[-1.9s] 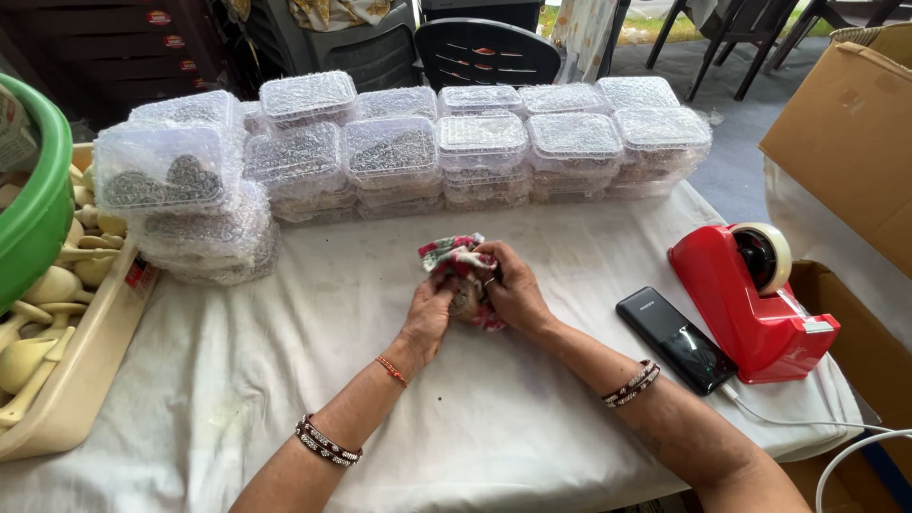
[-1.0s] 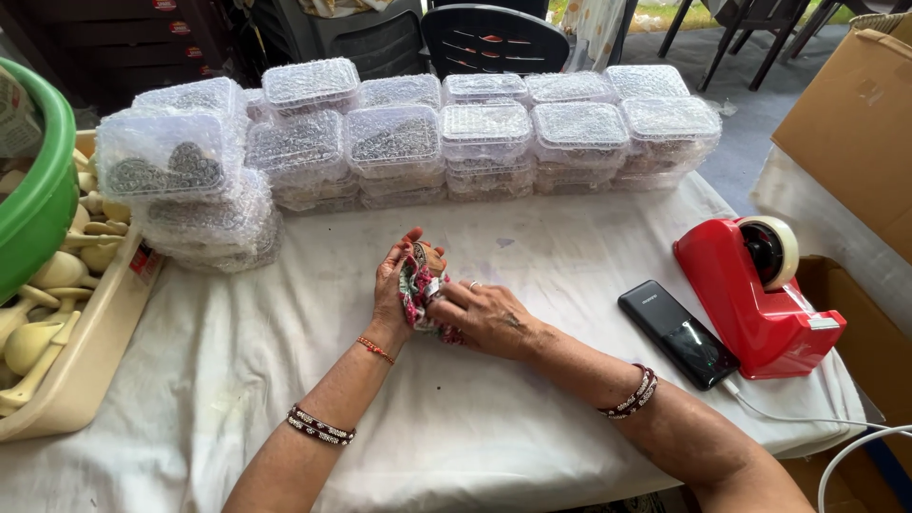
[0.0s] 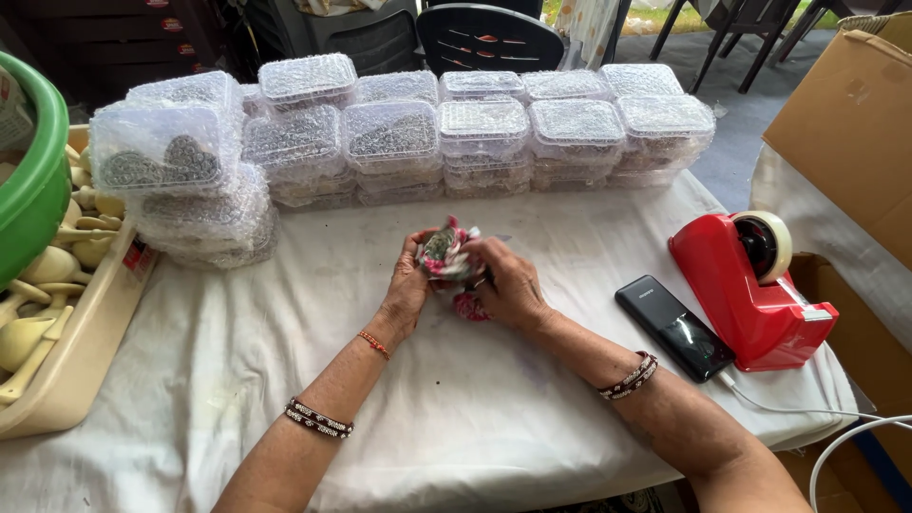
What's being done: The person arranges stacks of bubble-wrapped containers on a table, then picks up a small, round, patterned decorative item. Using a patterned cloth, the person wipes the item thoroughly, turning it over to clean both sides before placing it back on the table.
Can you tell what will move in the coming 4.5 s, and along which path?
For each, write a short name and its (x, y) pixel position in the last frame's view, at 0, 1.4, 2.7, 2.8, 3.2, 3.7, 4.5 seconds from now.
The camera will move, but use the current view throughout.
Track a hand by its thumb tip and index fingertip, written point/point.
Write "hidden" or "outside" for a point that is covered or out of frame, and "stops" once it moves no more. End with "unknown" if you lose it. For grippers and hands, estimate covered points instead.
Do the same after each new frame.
pink, green and white patterned cloth: (455, 261) (437, 267) (458, 262) (469, 254) (439, 263) (479, 243) (430, 284)
carved wooden printing block: (432, 252) (420, 245) (439, 255) (441, 256) (447, 254) (454, 252) (415, 244)
left hand: (443, 251)/(443, 234) (423, 246)/(422, 221) (432, 248)/(424, 237) (453, 260)/(441, 231) (435, 246)/(438, 234) (454, 254)/(455, 234) (418, 239)/(414, 219)
right hand: (481, 280)/(465, 247) (460, 295)/(447, 272) (484, 272)/(467, 245) (485, 256)/(477, 230) (466, 287)/(448, 264) (496, 252)/(486, 220) (453, 308)/(440, 285)

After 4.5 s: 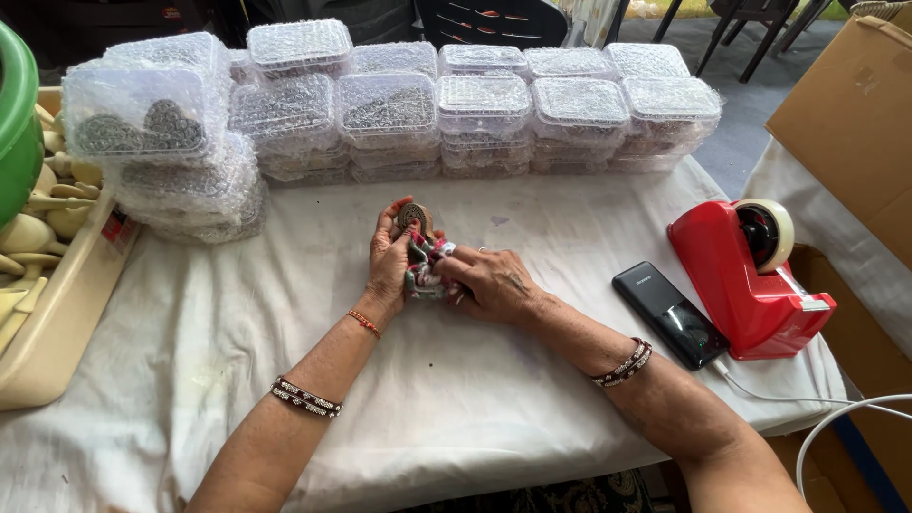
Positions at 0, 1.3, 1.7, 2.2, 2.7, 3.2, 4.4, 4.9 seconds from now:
pink, green and white patterned cloth: (429, 266) (488, 228) (455, 235) (442, 255) (490, 222) (486, 237) (470, 236) (484, 230)
carved wooden printing block: (413, 225) (449, 248) (450, 255) (454, 253) (458, 251) (455, 252) (453, 255) (432, 235)
left hand: (417, 220)/(413, 199) (451, 237)/(452, 215) (449, 242)/(453, 219) (473, 276)/(467, 242) (477, 280)/(458, 229) (478, 281)/(443, 228) (464, 265)/(473, 237) (439, 238)/(442, 203)
right hand: (452, 292)/(439, 268) (503, 230)/(500, 201) (482, 249)/(470, 219) (472, 266)/(458, 236) (499, 227)/(501, 201) (494, 234)/(494, 207) (478, 238)/(478, 214) (486, 223)/(493, 201)

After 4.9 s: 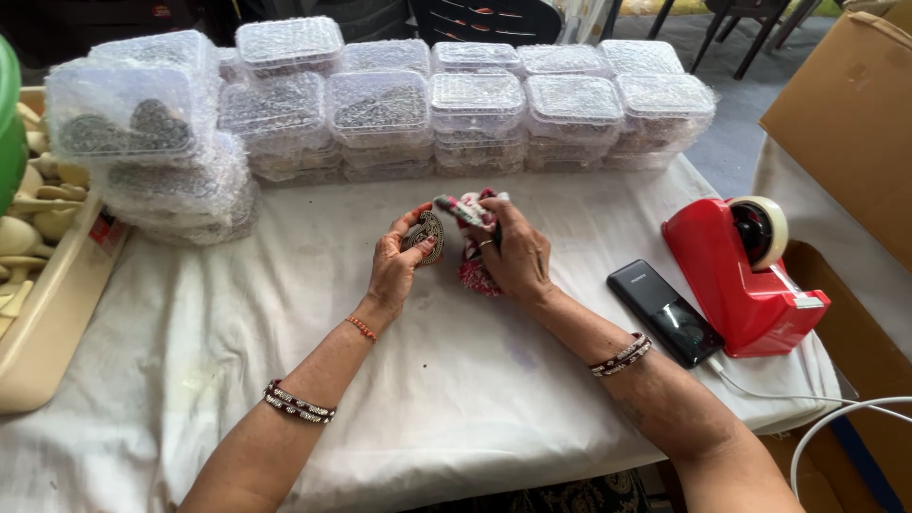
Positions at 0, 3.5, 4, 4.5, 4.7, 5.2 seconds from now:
carved wooden printing block: (423, 238) (443, 265) stops
right hand: (476, 225)/(483, 203) (488, 252)/(483, 221) (487, 252)/(483, 222) (486, 251)/(480, 221) (482, 250)/(478, 221) (493, 253)/(486, 221)

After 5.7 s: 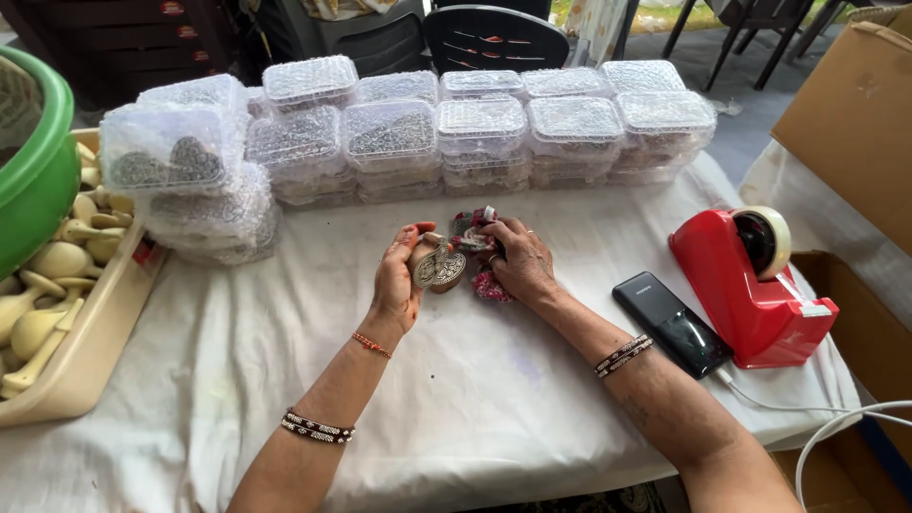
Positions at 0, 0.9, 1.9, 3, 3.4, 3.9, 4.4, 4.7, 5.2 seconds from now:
pink, green and white patterned cloth: (479, 247) (467, 247) (452, 256) (447, 246) (430, 261) (452, 232) (459, 247) (489, 240) (459, 256)
carved wooden printing block: (435, 261) (457, 293) (436, 281) (434, 274) (430, 271) (426, 267) (435, 269) (459, 267) (434, 270)
left hand: (407, 226)/(428, 223) (453, 260)/(467, 261) (424, 248)/(444, 246) (407, 241)/(438, 237) (393, 230)/(433, 236) (419, 241)/(432, 233) (455, 257)/(472, 269) (451, 244)/(470, 270) (460, 259)/(475, 266)
right hand: (497, 256)/(484, 229) (470, 243)/(475, 224) (457, 273)/(454, 246) (454, 274)/(444, 254) (439, 300)/(422, 274) (471, 256)/(462, 236) (474, 245)/(473, 236) (504, 215)/(499, 214) (471, 246)/(471, 236)

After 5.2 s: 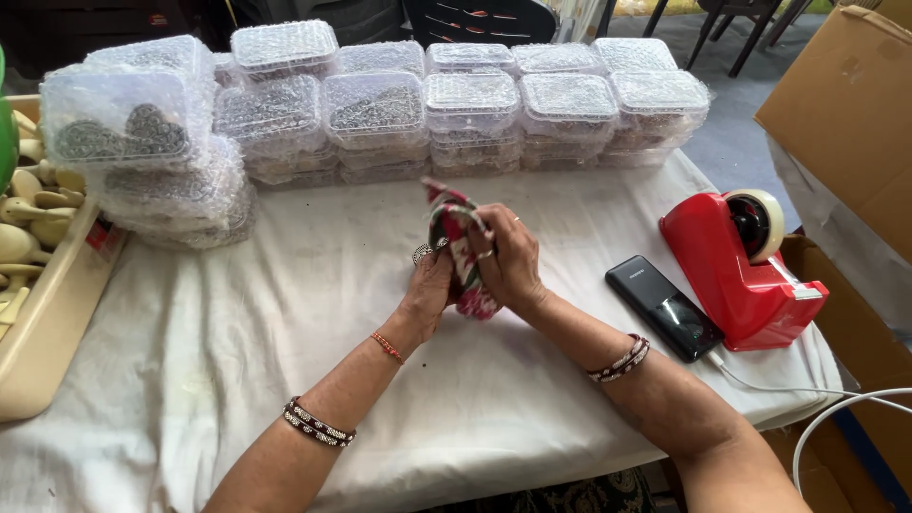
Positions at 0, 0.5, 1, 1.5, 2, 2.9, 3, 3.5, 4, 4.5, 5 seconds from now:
pink, green and white patterned cloth: (459, 242) (476, 213) (477, 240) (452, 222) (444, 229) (474, 236) (461, 248) (462, 254) (456, 249) (460, 240) (461, 241)
carved wooden printing block: (429, 256) (438, 244) (451, 238) (445, 252) (427, 253) (440, 226) (436, 231) (429, 223) (430, 225) (413, 220) (436, 239)
left hand: (456, 246)/(472, 252) (464, 254)/(446, 228) (464, 252)/(451, 227) (465, 258)/(455, 237) (461, 249)/(444, 229) (450, 234)/(443, 207) (449, 232)/(452, 210) (419, 222)/(430, 201) (423, 227)/(433, 205) (413, 215)/(407, 198) (447, 234)/(447, 207)
right hand: (472, 232)/(472, 222) (494, 218)/(498, 211) (486, 214)/(487, 207) (464, 240)/(466, 226) (460, 251)/(472, 230) (494, 220)/(490, 204) (480, 228)/(479, 209) (461, 265)/(457, 237) (462, 273)/(444, 249) (465, 252)/(459, 233) (488, 251)/(467, 209)

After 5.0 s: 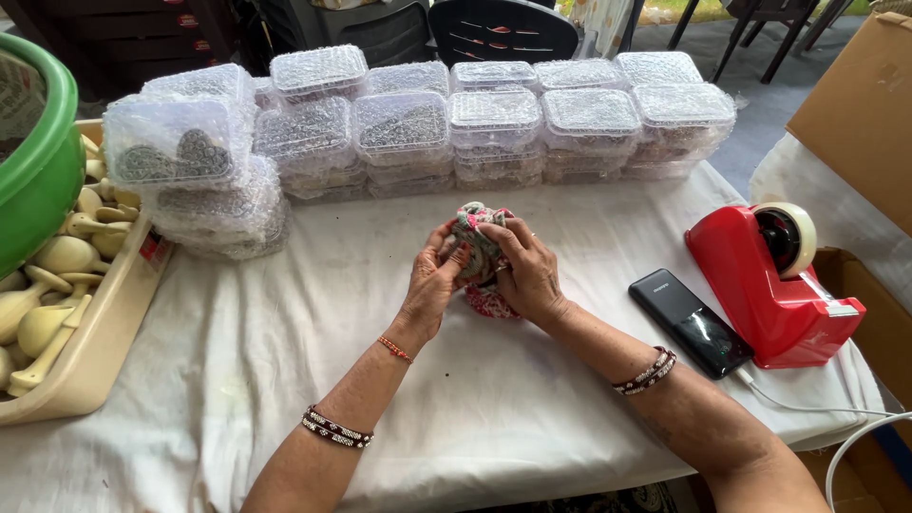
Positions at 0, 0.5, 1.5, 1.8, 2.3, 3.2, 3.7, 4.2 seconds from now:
pink, green and white patterned cloth: (482, 254) (483, 266) (496, 258) (473, 277) (487, 271) (485, 261) (474, 273) (466, 274)
carved wooden printing block: (457, 251) (459, 255) (482, 267) (437, 236) (456, 243) (460, 246) (444, 239) (427, 233)
left hand: (469, 246)/(469, 220) (457, 241)/(463, 218) (486, 258)/(479, 235) (439, 227)/(437, 216) (458, 239)/(455, 219) (475, 244)/(477, 227) (448, 236)/(442, 212) (434, 225)/(423, 212)
right hand: (508, 263)/(488, 223) (498, 269)/(484, 236) (509, 253)/(496, 218) (484, 273)/(473, 245) (503, 264)/(488, 232) (493, 242)/(490, 209) (473, 277)/(469, 243) (474, 277)/(465, 242)

